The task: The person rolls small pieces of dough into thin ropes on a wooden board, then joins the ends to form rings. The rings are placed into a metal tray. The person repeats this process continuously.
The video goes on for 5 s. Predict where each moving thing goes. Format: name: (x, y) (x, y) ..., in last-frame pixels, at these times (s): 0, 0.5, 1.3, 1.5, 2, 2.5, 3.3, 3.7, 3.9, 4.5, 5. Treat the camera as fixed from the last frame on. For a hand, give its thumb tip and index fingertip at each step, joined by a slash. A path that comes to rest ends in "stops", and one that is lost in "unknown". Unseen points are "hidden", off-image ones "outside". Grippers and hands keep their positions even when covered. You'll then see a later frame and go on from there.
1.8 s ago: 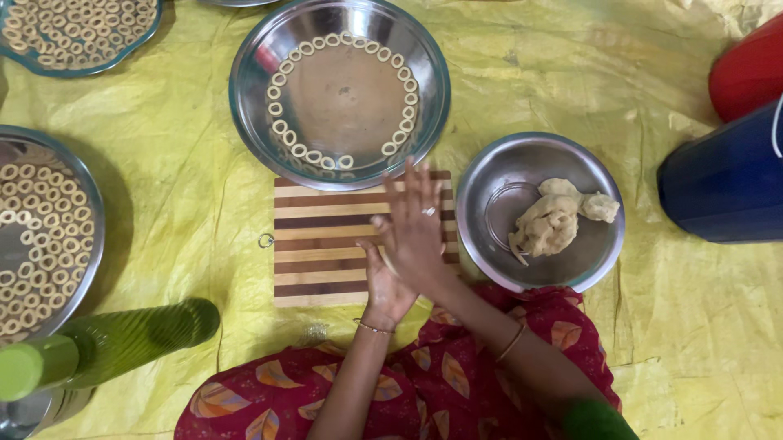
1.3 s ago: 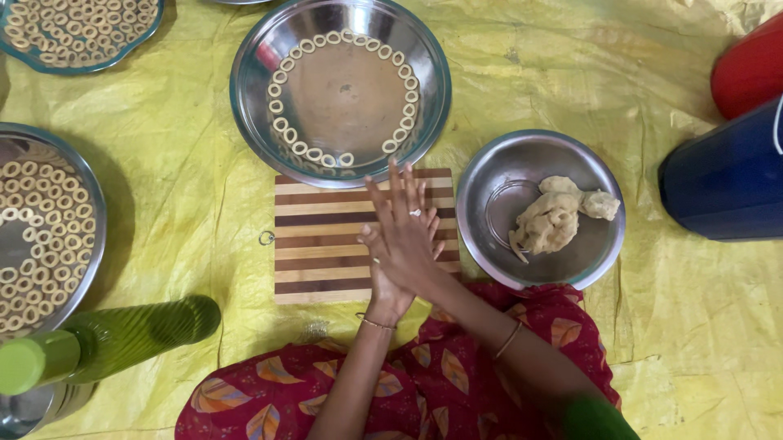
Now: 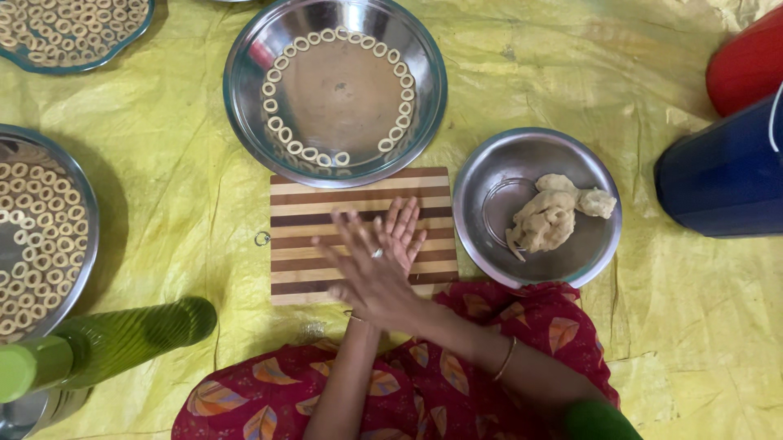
small dough piece (rope/ring): (401, 256) (403, 253) (412, 245) (402, 244) (380, 242) hidden hidden (373, 229) (353, 221) (400, 206) (389, 209)
left hand: (357, 233)/(394, 196) (350, 228)/(424, 200) (354, 227)/(421, 204) (348, 232)/(393, 202) (360, 232)/(409, 213) (349, 231)/(389, 196) (361, 230)/(399, 198) (312, 229)/(369, 185) (294, 231)/(340, 175) (382, 220)/(400, 216) (383, 226)/(384, 219)
right hand: (331, 290)/(318, 236) (402, 189)/(409, 139) (412, 172)/(424, 126) (362, 220)/(370, 176) (378, 202)/(388, 159) (351, 215)/(385, 179) (382, 221)/(406, 197) (405, 179)/(413, 160) (383, 210)/(374, 215) (415, 192)/(409, 183) (408, 209)/(404, 200)

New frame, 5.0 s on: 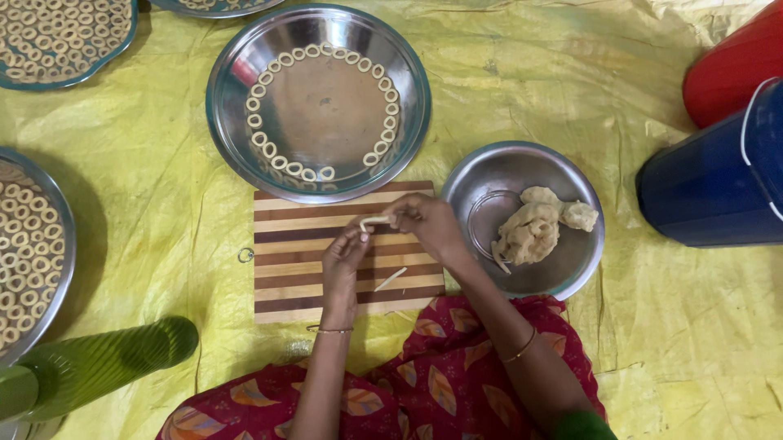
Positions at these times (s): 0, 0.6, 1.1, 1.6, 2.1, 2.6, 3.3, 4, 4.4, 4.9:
small dough piece (rope/ring): (374, 220) (371, 226) (378, 228) (379, 229) (366, 227) (377, 233) (373, 230) (375, 234) (377, 233) (364, 182)
left hand: (368, 237)/(369, 230) (371, 234)/(370, 224) (372, 236)/(376, 230) (374, 237)/(374, 232) (353, 228)/(362, 224) (371, 234)/(378, 233) (359, 228)/(371, 224) (370, 236)/(365, 219) (365, 234)/(363, 219) (351, 225)/(350, 213)
right hand: (393, 220)/(389, 211) (383, 234)/(383, 218) (387, 236)/(385, 219) (387, 228)/(383, 220) (466, 212)/(469, 207) (428, 213)/(428, 207) (384, 233)/(380, 221) (381, 233)/(379, 217) (382, 231)/(382, 219) (376, 178)/(373, 171)

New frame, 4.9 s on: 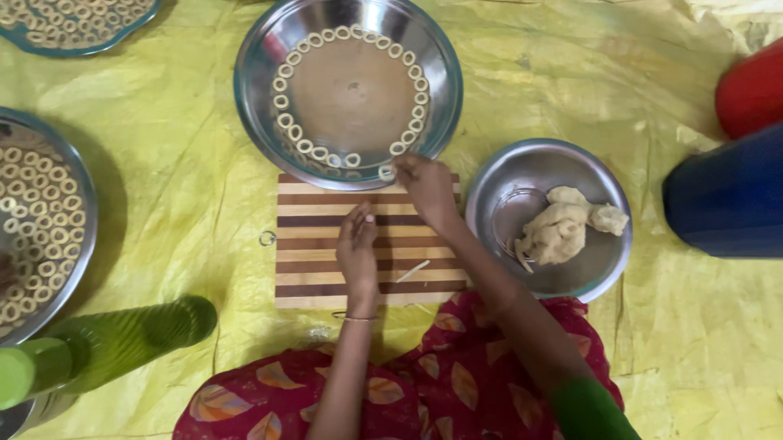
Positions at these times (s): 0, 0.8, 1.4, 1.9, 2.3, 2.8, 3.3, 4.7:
small dough piece (rope/ring): (387, 172) (366, 160) (364, 167) stops
small dough piece (rope/ring): (412, 271) (412, 271) (412, 271) (409, 277) (400, 242) (396, 271) hidden hidden
left hand: (369, 215)/(368, 203) (372, 218)/(376, 204) (366, 218)/(371, 206) (375, 219)/(380, 212) (365, 224)/(401, 217) (347, 226)/(396, 206) (365, 244)/(409, 213) (374, 249)/(410, 229)
right hand: (396, 169)/(394, 161) (385, 150)/(378, 151) (385, 183)/(389, 177) (426, 267)/(420, 264) (410, 253)/(411, 242) (405, 238)/(403, 220) (338, 300)/(330, 246) (382, 239)/(405, 194)

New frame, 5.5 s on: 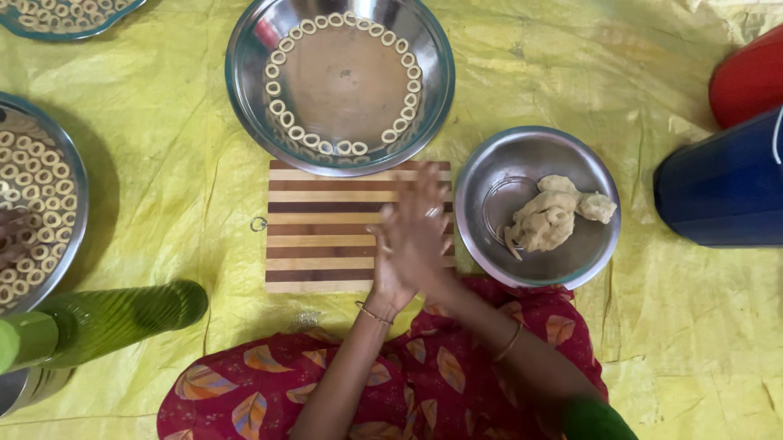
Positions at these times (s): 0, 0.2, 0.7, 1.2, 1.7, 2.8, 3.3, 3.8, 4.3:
small dough piece (rope/ring): hidden (422, 247) (414, 243) (405, 240) (383, 244) hidden hidden hidden (371, 215)
left hand: (373, 224)/(423, 205) (368, 226)/(438, 212) (373, 228)/(409, 192) (347, 224)/(422, 200) (351, 224)/(404, 207) (378, 221)/(410, 195) (367, 217)/(428, 204) (356, 216)/(414, 196) (305, 210)/(349, 164)
right hand: (387, 206)/(413, 171) (445, 162)/(465, 124) (352, 272)/(353, 223) (430, 179)/(436, 143) (386, 201)/(403, 159) (349, 241)/(357, 193) (392, 193)/(407, 147) (394, 188)/(407, 147) (396, 203)/(384, 211)

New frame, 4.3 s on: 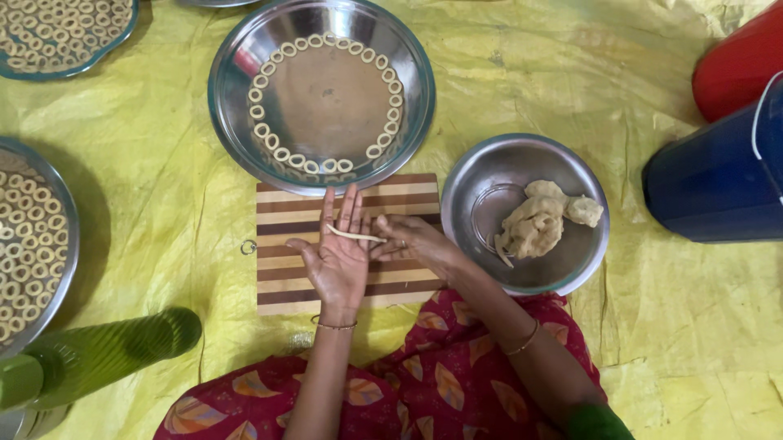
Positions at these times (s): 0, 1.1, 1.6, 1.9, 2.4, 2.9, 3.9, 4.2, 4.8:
small dough piece (rope/ring): (355, 236) (381, 217) (374, 226) (377, 227) (379, 229) (381, 230) (378, 226) (373, 225) (382, 232)
left hand: (287, 236)/(331, 186) (374, 236)/(376, 230) (372, 236)/(372, 222) (373, 236)/(374, 223) (374, 238)/(376, 224) (375, 238)/(376, 227) (376, 231)/(377, 221) (367, 226)/(375, 223) (369, 230)/(379, 230)
right hand: (381, 222)/(371, 229) (399, 218)/(392, 208) (389, 231)/(384, 220) (390, 232)/(385, 222) (386, 230)/(384, 223) (388, 230)/(388, 221) (438, 199)/(434, 192) (475, 198)/(480, 195) (423, 204)/(421, 193)

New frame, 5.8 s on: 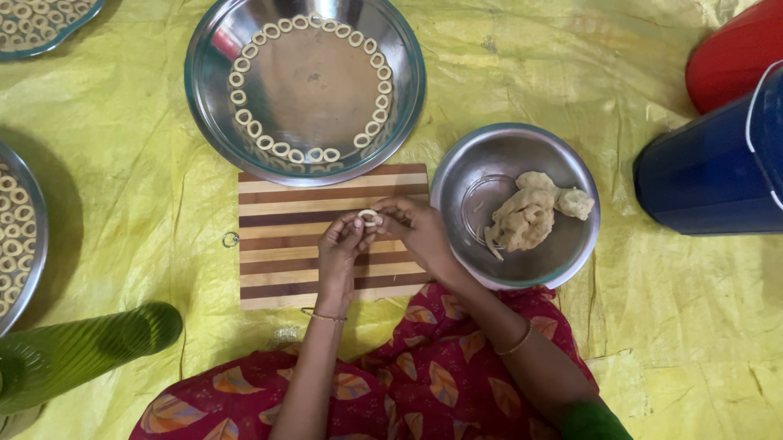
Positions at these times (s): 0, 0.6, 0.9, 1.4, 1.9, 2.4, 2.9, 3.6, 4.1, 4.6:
small dough piece (rope/ring): (369, 219) (373, 218) (373, 218) (370, 219) (371, 210) (345, 143) (345, 149) (333, 156) stops
left hand: (361, 221)/(365, 214) (367, 229)/(355, 202) (361, 224)/(354, 203) (361, 224)/(356, 213) (354, 219)/(346, 206) (356, 217)/(351, 203) (355, 216)/(351, 203) (352, 211)/(350, 200) (344, 221)/(345, 211) (346, 222)/(348, 212)
right hand: (380, 219)/(376, 206) (382, 222)/(377, 209) (381, 221)/(378, 211) (376, 221)/(374, 210) (384, 214)/(381, 202) (366, 138)/(362, 128) (370, 139)/(366, 136) (417, 173)/(413, 169) (501, 219)/(500, 218) (482, 222)/(483, 216)

